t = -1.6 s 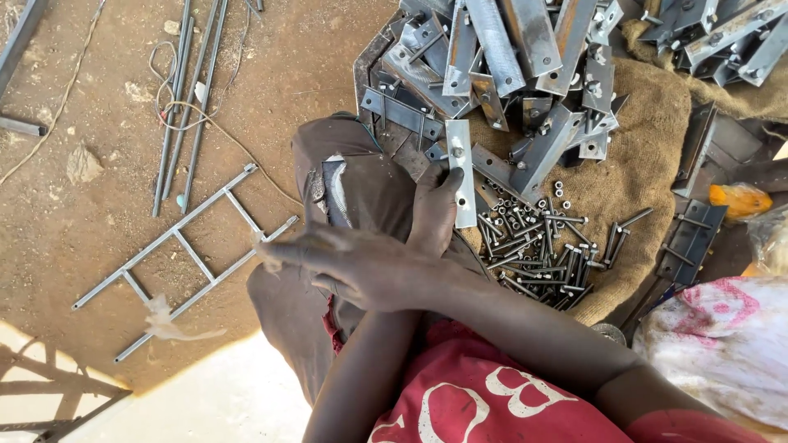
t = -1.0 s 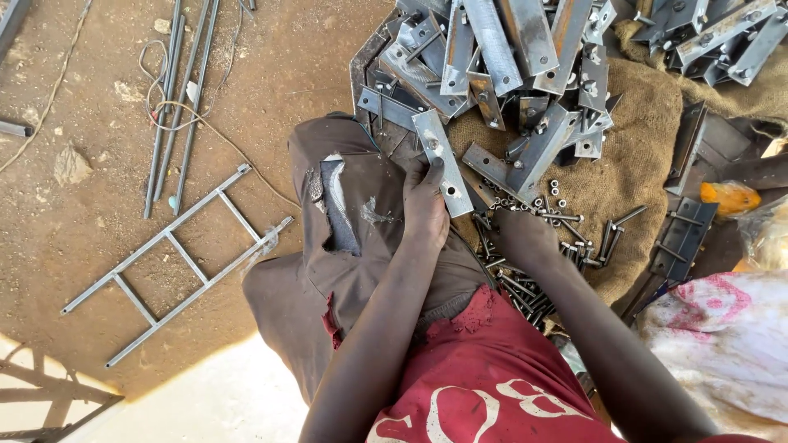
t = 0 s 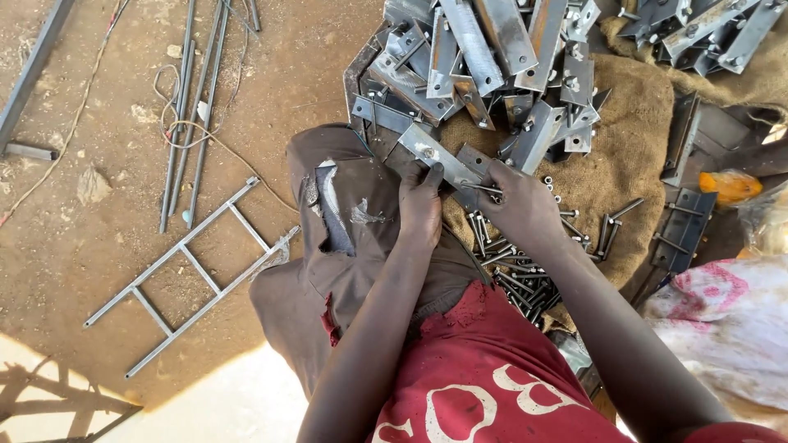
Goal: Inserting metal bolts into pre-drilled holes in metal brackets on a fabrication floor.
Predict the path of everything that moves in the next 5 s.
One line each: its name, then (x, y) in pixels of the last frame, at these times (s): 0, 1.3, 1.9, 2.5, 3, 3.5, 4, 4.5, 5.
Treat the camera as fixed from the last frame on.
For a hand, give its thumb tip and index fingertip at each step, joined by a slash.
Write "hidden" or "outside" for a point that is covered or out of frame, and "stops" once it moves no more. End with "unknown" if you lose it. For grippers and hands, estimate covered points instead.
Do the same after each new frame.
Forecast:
grey steel angle bracket: (440, 158) (456, 145) stops
rusty steel angle bracket: hidden (455, 191) (455, 191) (442, 178) (454, 159) (429, 169) (438, 174) (448, 178) (429, 172)
long steel bolt: (483, 188) (474, 165) (474, 147) (467, 144) stops
long steel bolt: hidden hidden hidden hidden hidden hidden (464, 156) (450, 154) (439, 144)
left hand: (441, 161)/(440, 167) (457, 166)/(447, 141) (432, 160)/(432, 162) (430, 160)/(429, 167) (436, 155)/(419, 154) (428, 160)/(430, 163) (417, 161)/(428, 165) (432, 154)/(444, 167) (422, 140)/(419, 152)
right hand: (476, 194)/(488, 189) (486, 184)/(498, 172) (458, 211)/(482, 195) (456, 216)/(478, 189) (468, 205)/(471, 191) (471, 237)/(470, 224) (474, 157)/(469, 152) (451, 166)/(454, 129) (476, 220)/(489, 223)

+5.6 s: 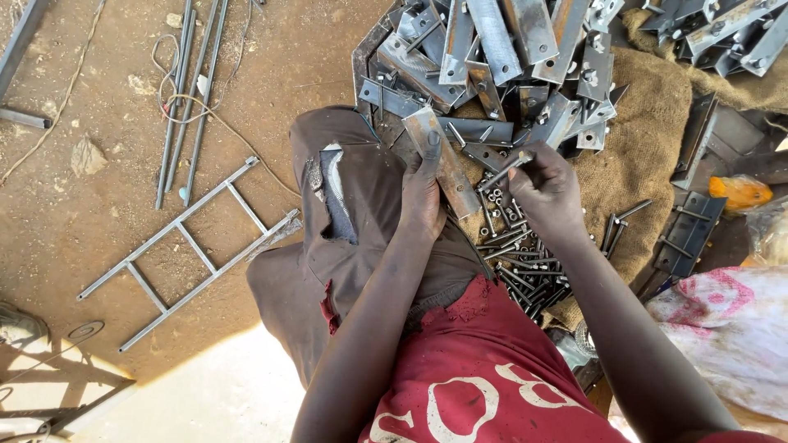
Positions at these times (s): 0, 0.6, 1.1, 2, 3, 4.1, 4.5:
rusty steel angle bracket: (442, 162) (446, 161) (444, 163) (445, 165) (434, 147) (422, 144) (422, 144)
shiny steel angle bracket: (492, 161) (492, 161) (492, 161) hidden (492, 160) (496, 179) (478, 182)
long steel bolt: (456, 134) (458, 132) (457, 137) (454, 135) (427, 125) (410, 126) (410, 126)
long steel bolt: (502, 174) (475, 188) (480, 188) (475, 184) (464, 149) hidden hidden
left hand: (440, 138)/(442, 139) (449, 134)/(445, 143) (443, 133)/(442, 149) (441, 138)/(441, 146) (435, 134)/(428, 141) (489, 163)/(476, 161) (483, 170)/(481, 164)
right hand: (514, 169)/(510, 167) (476, 190)/(478, 186) (486, 191)/(485, 185) (461, 188)/(471, 175) (492, 168)/(503, 160) (511, 183)/(505, 182) (520, 187)/(520, 192)

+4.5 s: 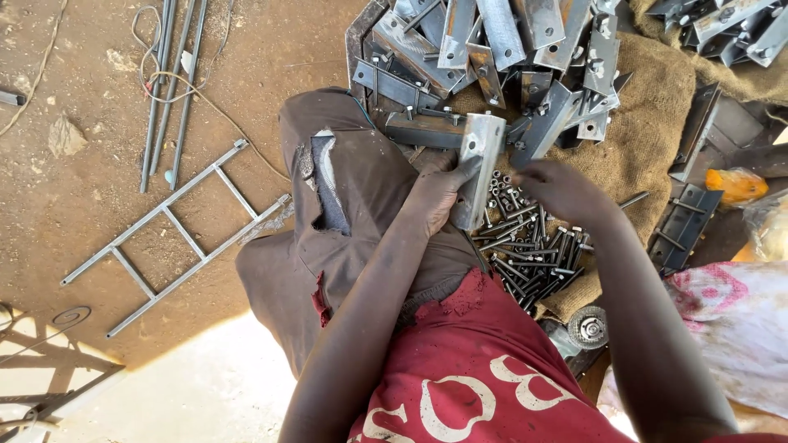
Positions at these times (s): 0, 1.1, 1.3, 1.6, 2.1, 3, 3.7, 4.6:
shiny steel angle bracket: (477, 172) (457, 166) (458, 167) (456, 165) (455, 167) (461, 167) (448, 154) (441, 166)
long steel bolt: hidden hidden (528, 187) (521, 187) (498, 130) (466, 126) (429, 134) hidden
long steel bolt: hidden hidden hidden hidden (519, 119) hidden (471, 146) hidden
left hand: (482, 160)/(479, 154) (462, 145)/(448, 137) (462, 144)/(445, 139) (459, 144)/(450, 138) (460, 151)/(460, 145) (460, 151)/(460, 151) (440, 138)/(440, 141) (432, 132)/(436, 144)
right hand: (519, 178)/(518, 183) (530, 193)/(541, 193) (523, 197)/(539, 192) (520, 199)/(531, 193) (505, 121)/(508, 112) (473, 137)/(471, 115) (471, 157)/(483, 155) (502, 206)/(517, 196)

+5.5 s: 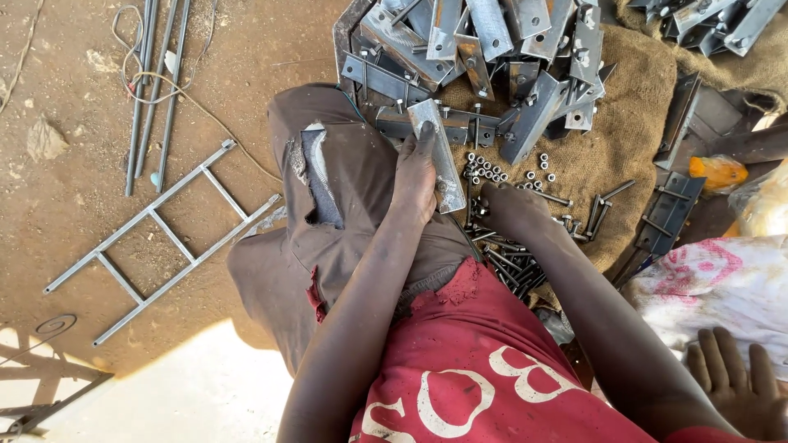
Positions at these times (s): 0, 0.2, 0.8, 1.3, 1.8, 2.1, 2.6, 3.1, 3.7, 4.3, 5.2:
shiny steel angle bracket: (437, 156) (436, 157) (444, 151) (439, 142) (578, 30) (571, 2) (589, 5) stops
dark steel angle bracket: (677, 121) (677, 121) (677, 121) (677, 121) (677, 121) (677, 121) (677, 121) (691, 118) (658, 95) (687, 50) (442, 154)
left hand: (434, 119)/(437, 135) (435, 119)/(437, 135) (426, 124)/(437, 129) (418, 123)/(428, 126) (423, 121)/(456, 132) (422, 119)/(448, 129) (431, 117)/(456, 127) (439, 121)/(462, 133) (442, 126)/(465, 137) (455, 124)/(477, 133) (423, 125)/(434, 134)
right hand: (485, 221)/(488, 207) (491, 218)/(489, 212) (464, 180)/(471, 165) (443, 180)/(457, 146) (558, 97)/(589, 30) (538, 43)/outside (635, 42)/(653, 7) (683, 152)/(687, 154) (701, 122)/(689, 123) (651, 120)/(655, 109) (499, 242)/(496, 212)

